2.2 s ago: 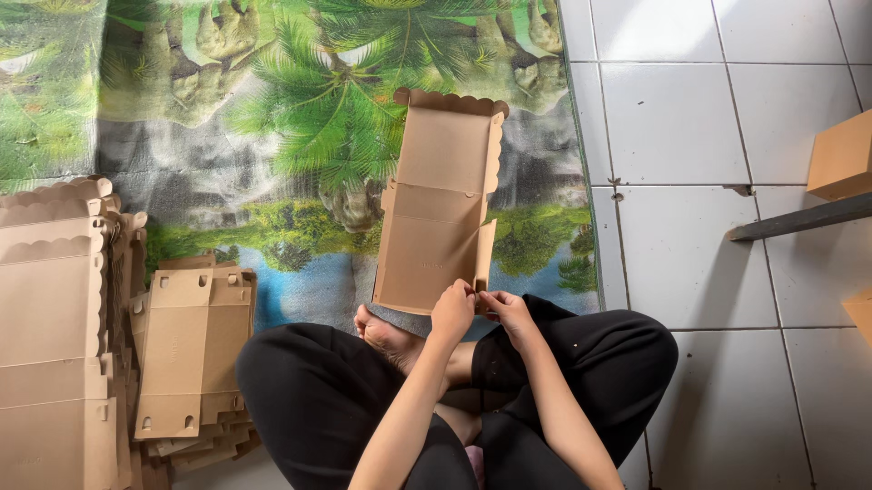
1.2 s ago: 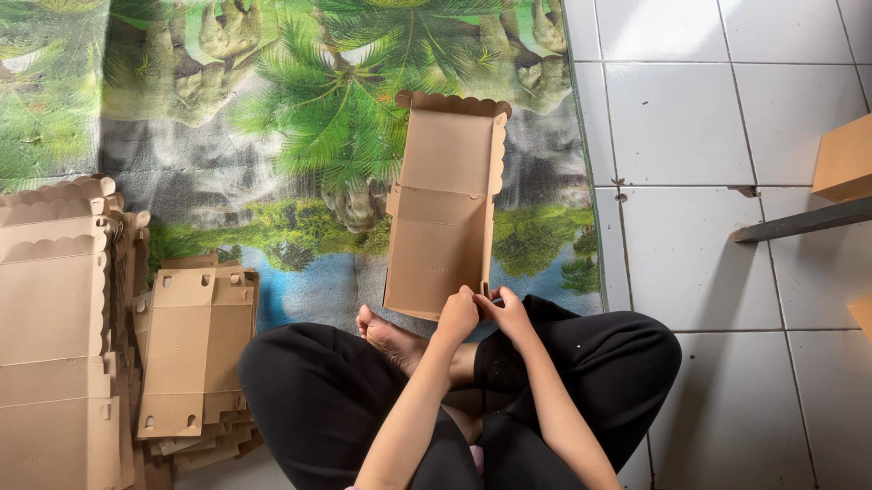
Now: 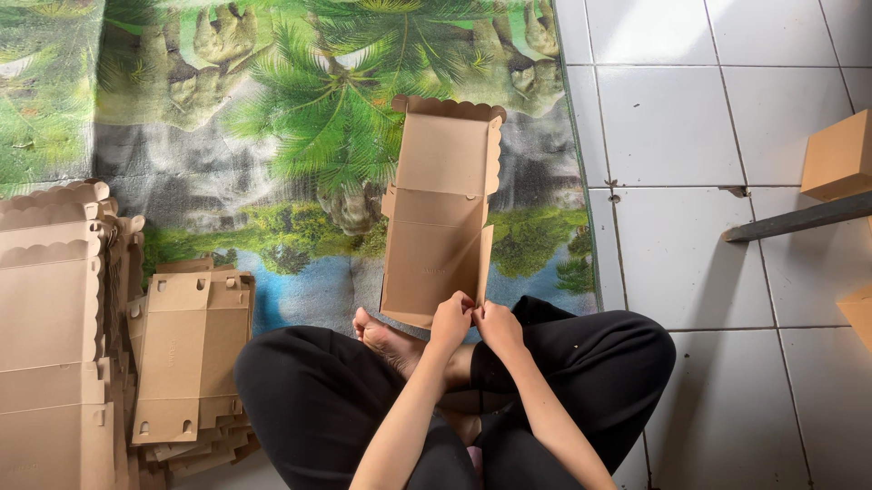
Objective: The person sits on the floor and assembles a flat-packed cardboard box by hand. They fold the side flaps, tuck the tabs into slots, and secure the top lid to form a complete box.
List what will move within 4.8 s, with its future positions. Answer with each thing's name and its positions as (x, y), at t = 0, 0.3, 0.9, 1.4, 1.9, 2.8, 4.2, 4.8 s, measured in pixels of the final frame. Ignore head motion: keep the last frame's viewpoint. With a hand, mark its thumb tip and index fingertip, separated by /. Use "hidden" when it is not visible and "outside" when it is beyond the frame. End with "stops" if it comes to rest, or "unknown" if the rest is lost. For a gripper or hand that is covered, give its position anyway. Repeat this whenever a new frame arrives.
left hand: (470, 311)/(470, 307) (463, 300)/(466, 290) (383, 290)/(378, 277) (386, 307)/(383, 286) (408, 315)/(407, 293) (410, 315)/(410, 292) (409, 265)/(398, 256) (399, 257)/(402, 256)
right hand: (480, 309)/(484, 323) (482, 309)/(482, 323) (482, 308)/(484, 324) (479, 302)/(490, 300) (504, 301)/(507, 289) (501, 301)/(503, 291) (484, 287)/(470, 271) (392, 218)/(404, 210)

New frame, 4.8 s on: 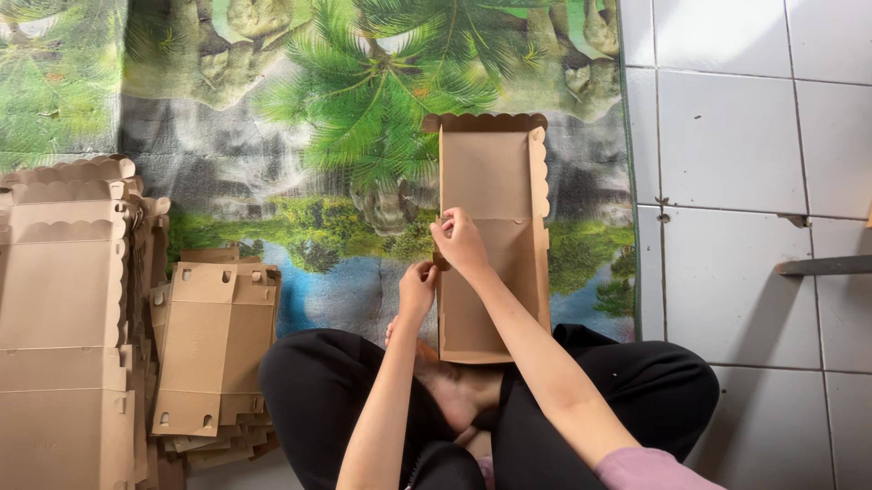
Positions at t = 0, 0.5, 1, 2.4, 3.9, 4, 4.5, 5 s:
brown cardboard box with scalloped lid: (489, 240) (490, 240) (494, 256) stops
left hand: (434, 267)/(436, 264) (424, 267)/(427, 265) (426, 268)/(427, 268) (442, 269)/(435, 267) (448, 325)/(446, 297) (448, 324)/(447, 297) (447, 322)/(447, 300) (449, 325)/(451, 309)
right hand: (432, 227)/(445, 218) (448, 222)/(454, 212) (454, 258)/(454, 251) (440, 263)/(443, 261) (440, 268)/(443, 278) (441, 268)/(445, 280) (442, 269)/(451, 283) (441, 302)/(451, 320)

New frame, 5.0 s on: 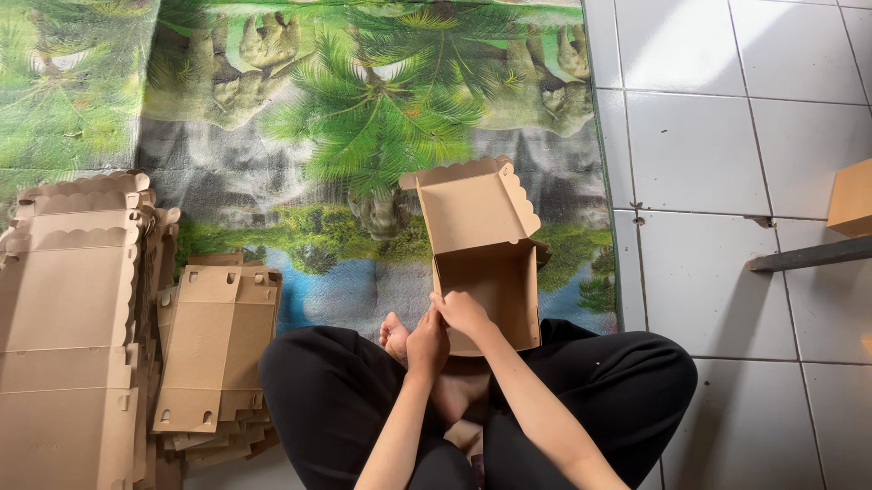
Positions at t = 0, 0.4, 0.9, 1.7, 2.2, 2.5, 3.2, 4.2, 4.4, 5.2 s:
brown cardboard box with scalloped lid: (482, 259) (482, 260) (482, 262) (492, 245) (467, 245) (465, 246) (468, 247) (482, 256) stops
left hand: (441, 322)/(443, 306) (436, 324)/(432, 296) (438, 323)/(435, 294) (478, 303)/(479, 287) (476, 325)/(484, 297) (473, 329)/(487, 301) (481, 336)/(496, 322) (489, 346)/(502, 333) (499, 341)/(513, 314) (519, 279)/(517, 271)
right hand: (432, 296)/(442, 315) (518, 286)/(510, 308) (525, 301)/(539, 298) (525, 302)/(522, 291) (521, 302)/(528, 295) (517, 291)/(516, 287) (529, 285)/(525, 284) (511, 298)/(521, 286) (525, 299)/(548, 286) (524, 287)/(536, 276)

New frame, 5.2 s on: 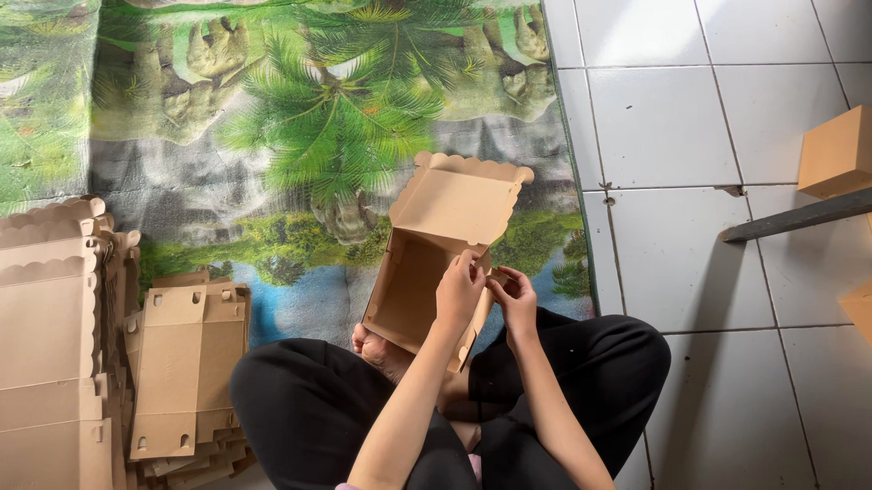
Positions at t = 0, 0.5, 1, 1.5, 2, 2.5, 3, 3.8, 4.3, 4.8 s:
brown cardboard box with scalloped lid: (439, 255) (435, 260) (435, 258) (434, 258) (433, 258) (434, 257) (438, 257) (447, 257) (454, 225) (464, 242)
left hand: (480, 272)/(478, 263) (475, 288)/(472, 286) (473, 287)/(473, 284) (470, 279)/(471, 280) (479, 281)/(476, 280) (471, 278)/(473, 281) (473, 286)/(467, 275) (462, 362)/(474, 314) (430, 328)/(451, 303) (408, 326)/(416, 322)
right hand: (486, 279)/(499, 266) (480, 279)/(492, 266) (478, 280)/(491, 265) (485, 281)/(491, 267) (486, 279)/(489, 263) (477, 271)/(485, 270) (477, 284)/(484, 292) (488, 285)/(488, 300) (493, 262)/(489, 275) (484, 274)/(486, 298)

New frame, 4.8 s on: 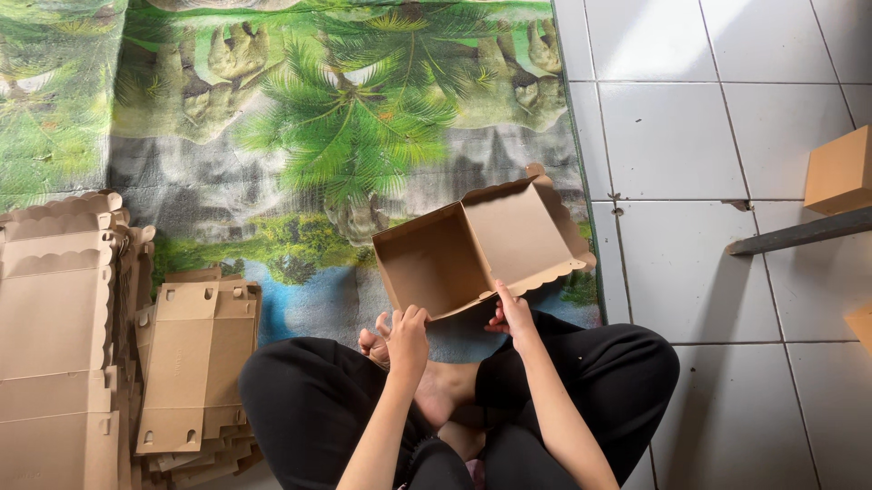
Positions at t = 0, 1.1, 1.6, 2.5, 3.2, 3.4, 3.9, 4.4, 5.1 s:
brown cardboard box with scalloped lid: (477, 249) (475, 250) (476, 250) (478, 246) (476, 246) (460, 250) (456, 253) (439, 270) (460, 276)
left hand: (419, 330)/(427, 327) (421, 333)/(428, 330) (421, 332)/(428, 330) (422, 333)/(427, 327) (427, 330)/(427, 326) (428, 331)/(428, 327) (437, 336)/(441, 336) (438, 337)/(439, 335) (488, 347)/(494, 328)
right hand: (496, 281)/(497, 305) (487, 297)/(485, 307) (487, 299)/(486, 309) (511, 289)/(519, 282) (511, 292)/(515, 286) (503, 295)/(504, 295) (508, 296)/(508, 295) (501, 305)/(493, 282) (492, 305)/(520, 293)

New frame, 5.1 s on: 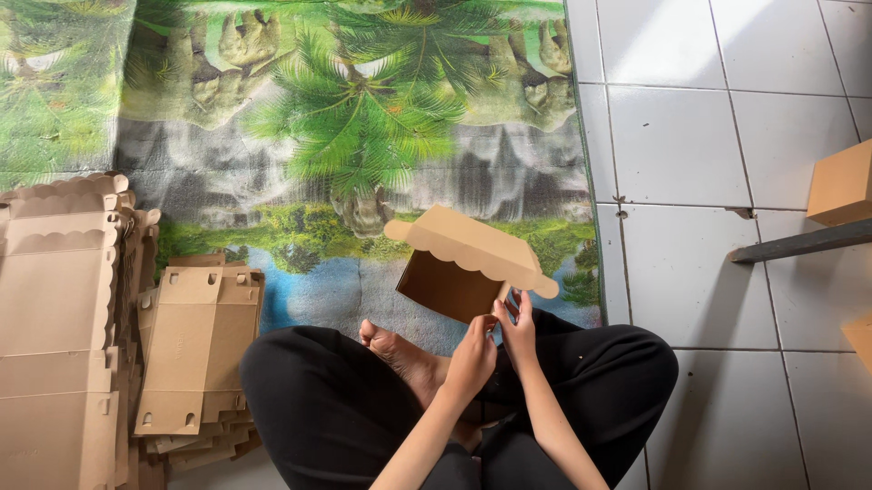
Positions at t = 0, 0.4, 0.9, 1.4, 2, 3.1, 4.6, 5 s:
left hand: (489, 339)/(495, 321) (403, 278)/(373, 260) (417, 321)/(417, 313) (414, 263)/(407, 231) (406, 239)/(413, 223) (379, 273)/(374, 264) (415, 322)/(416, 288) (420, 309)/(421, 279)
right hand: (494, 298)/(522, 288) (491, 315)/(507, 294) (507, 301)/(510, 277) (517, 253)/(534, 233) (519, 234)/(517, 233) (531, 264)/(495, 244) (465, 343)/(453, 304) (485, 320)/(464, 281)

